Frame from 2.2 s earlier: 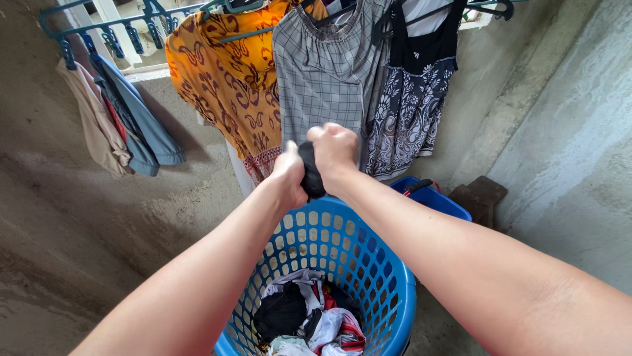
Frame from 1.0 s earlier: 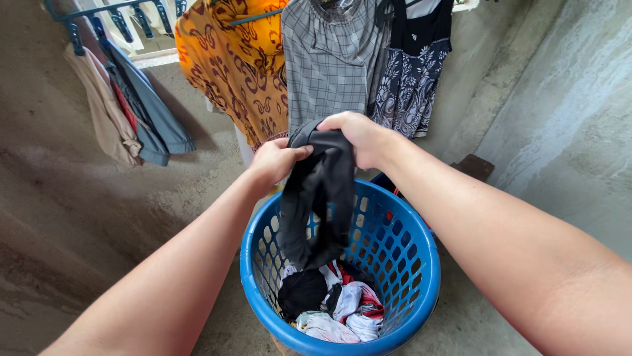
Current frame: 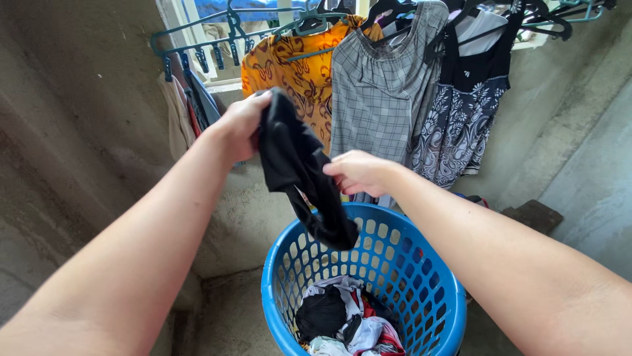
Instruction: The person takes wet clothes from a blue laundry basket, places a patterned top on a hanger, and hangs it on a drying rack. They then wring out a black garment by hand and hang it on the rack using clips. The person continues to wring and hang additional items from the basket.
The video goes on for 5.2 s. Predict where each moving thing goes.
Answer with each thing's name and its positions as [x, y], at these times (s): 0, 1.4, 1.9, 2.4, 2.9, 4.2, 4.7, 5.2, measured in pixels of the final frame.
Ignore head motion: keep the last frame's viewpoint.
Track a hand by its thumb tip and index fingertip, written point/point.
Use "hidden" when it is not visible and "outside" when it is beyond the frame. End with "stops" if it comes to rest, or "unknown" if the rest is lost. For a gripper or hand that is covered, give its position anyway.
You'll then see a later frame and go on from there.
black shorts: [299, 166] [284, 173] [225, 129] [242, 136] [244, 135] [246, 133] [243, 128] [243, 128]
left hand: [272, 90]/[281, 97] [248, 121]/[238, 121] [212, 72]/[210, 82] [218, 76]/[221, 79] [215, 79]/[217, 81] [224, 85]/[210, 81] [294, 140]/[289, 127] [358, 233]/[359, 221]
right hand: [325, 167]/[321, 173] [283, 115]/[300, 93] [225, 71]/[228, 65] [195, 53]/[196, 36] [200, 56]/[206, 45] [232, 62]/[233, 51] [327, 154]/[333, 137] [387, 260]/[394, 239]

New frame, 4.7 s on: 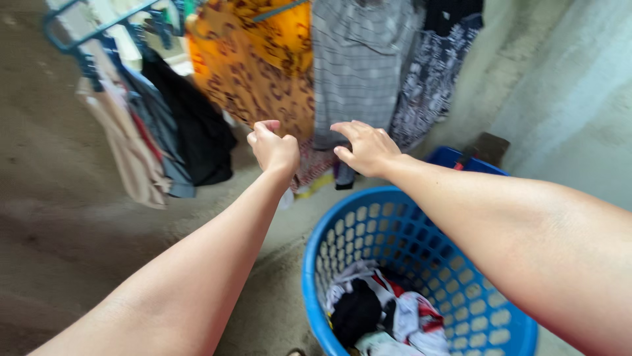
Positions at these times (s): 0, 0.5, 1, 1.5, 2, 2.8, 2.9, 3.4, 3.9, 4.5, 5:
black garment with orange and white print: [355, 311] [355, 311] [355, 311] [365, 313] [391, 306] [407, 242] [407, 241] [433, 227] [433, 209] [406, 220] [426, 238]
left hand: [286, 141]/[274, 125] [379, 223]/[373, 209] [384, 278]/[377, 265] [372, 316]/[351, 273] [394, 297]/[390, 288] [414, 209]/[412, 200] [415, 207]/[409, 197] [405, 218]/[382, 191] [424, 215]/[378, 212] [374, 215]/[370, 211] [402, 245]/[376, 228]
right hand: [337, 150]/[334, 127] [422, 243]/[418, 217] [416, 286]/[412, 257] [403, 304]/[397, 273] [392, 264]/[400, 274] [416, 227]/[412, 223] [415, 222]/[412, 221] [430, 184]/[419, 194] [441, 163]/[426, 172] [439, 167]/[445, 153] [405, 167]/[396, 153]

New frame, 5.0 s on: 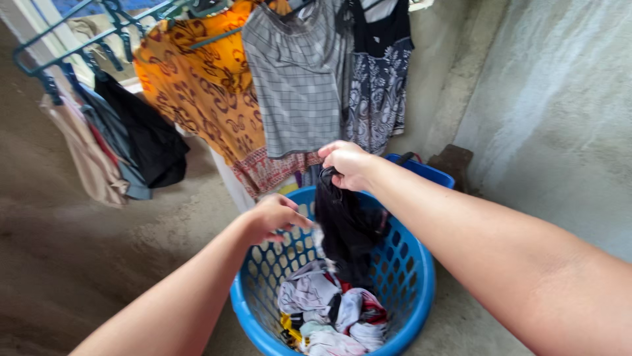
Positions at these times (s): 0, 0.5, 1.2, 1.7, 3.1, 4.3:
black garment with orange and white print: [348, 225] [327, 193] [334, 187] [341, 169] [358, 185] [305, 123]
left hand: [313, 227]/[298, 214] [292, 167]/[287, 168] [309, 177]/[297, 169] [333, 161]/[308, 123] [316, 200]/[310, 153] [267, 78]/[299, 84]
right hand: [328, 161]/[323, 149] [360, 147]/[363, 145] [328, 125]/[332, 119] [338, 79]/[339, 88] [370, 174]/[361, 158] [327, 140]/[326, 97]

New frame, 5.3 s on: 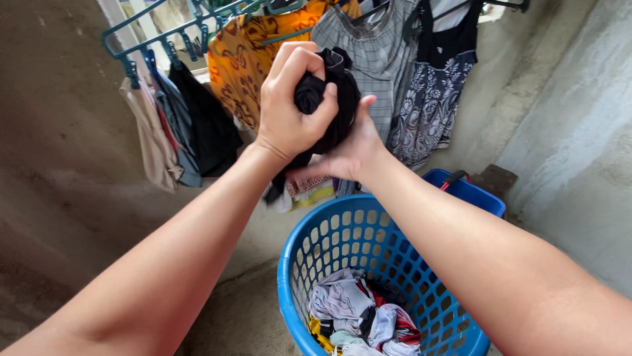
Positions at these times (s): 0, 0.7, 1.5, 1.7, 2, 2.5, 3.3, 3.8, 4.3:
black garment with orange and white print: [326, 104] [211, 121] [148, 162] [131, 145] [136, 139] [162, 131] [115, 133] [112, 165] [82, 166]
left hand: [328, 87]/[314, 71] [158, 96]/[167, 99] [156, 150]/[182, 159] [104, 135]/[152, 131] [81, 105]/[120, 107] [114, 112]/[142, 112] [51, 110]/[86, 108] [96, 164]/[142, 155] [54, 137]/[98, 125]
right hand: [376, 88]/[303, 113] [236, 69]/[200, 102] [111, 145]/[125, 126] [96, 119]/[106, 102] [140, 106]/[175, 108] [144, 92]/[160, 90] [98, 87]/[118, 77] [62, 146]/[67, 91] [33, 144]/[41, 120]

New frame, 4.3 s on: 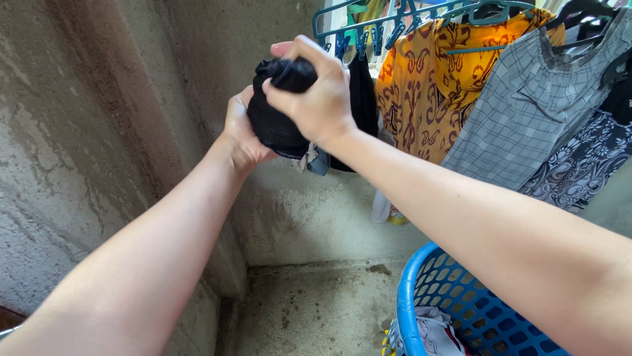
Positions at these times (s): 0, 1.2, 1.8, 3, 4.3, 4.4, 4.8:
black garment with orange and white print: [280, 114] [308, 117] [302, 132] [345, 110] [497, 203] [510, 201] [573, 227]
left hand: [264, 83]/[297, 83] [283, 81]/[322, 106] [301, 103]/[325, 125] [321, 71]/[324, 85] [550, 186]/[557, 146] [577, 172]/[572, 144] outside/[596, 125]
right hand: [269, 86]/[285, 69] [316, 70]/[327, 64] [284, 109]/[302, 86] [386, 78]/[349, 96] [574, 126]/[534, 145] [600, 128]/[535, 172] [583, 181]/[553, 174]

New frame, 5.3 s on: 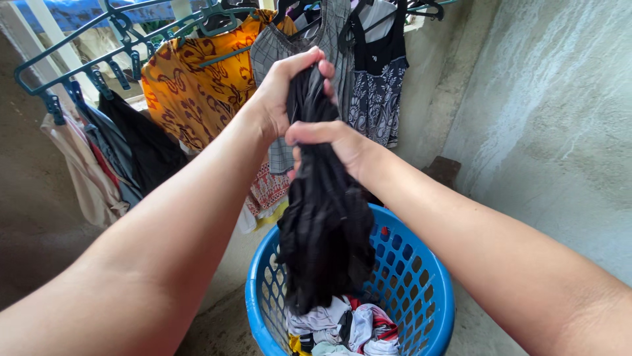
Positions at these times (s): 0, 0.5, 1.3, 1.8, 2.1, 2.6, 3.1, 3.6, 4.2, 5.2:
black garment with orange and white print: [322, 198] [340, 202] [332, 168] [332, 163] [338, 141] [346, 135] [327, 124] [330, 118] [327, 166] [333, 169]
left hand: [314, 42]/[323, 52] [316, 85]/[311, 94] [292, 54]/[330, 93] [338, 80]/[339, 98] [346, 92]/[334, 95] [360, 96]/[336, 77] [356, 116]/[350, 117] [336, 85]/[356, 99] [345, 140]/[350, 162] [322, 142]/[323, 149]
right hand: [300, 132]/[291, 140] [298, 152]/[313, 153] [350, 125]/[325, 141] [383, 134]/[320, 142] [319, 172]/[321, 166] [321, 164]/[343, 147] [380, 119]/[368, 151] [403, 104]/[353, 107] [315, 158]/[335, 144] [356, 170]/[359, 160]

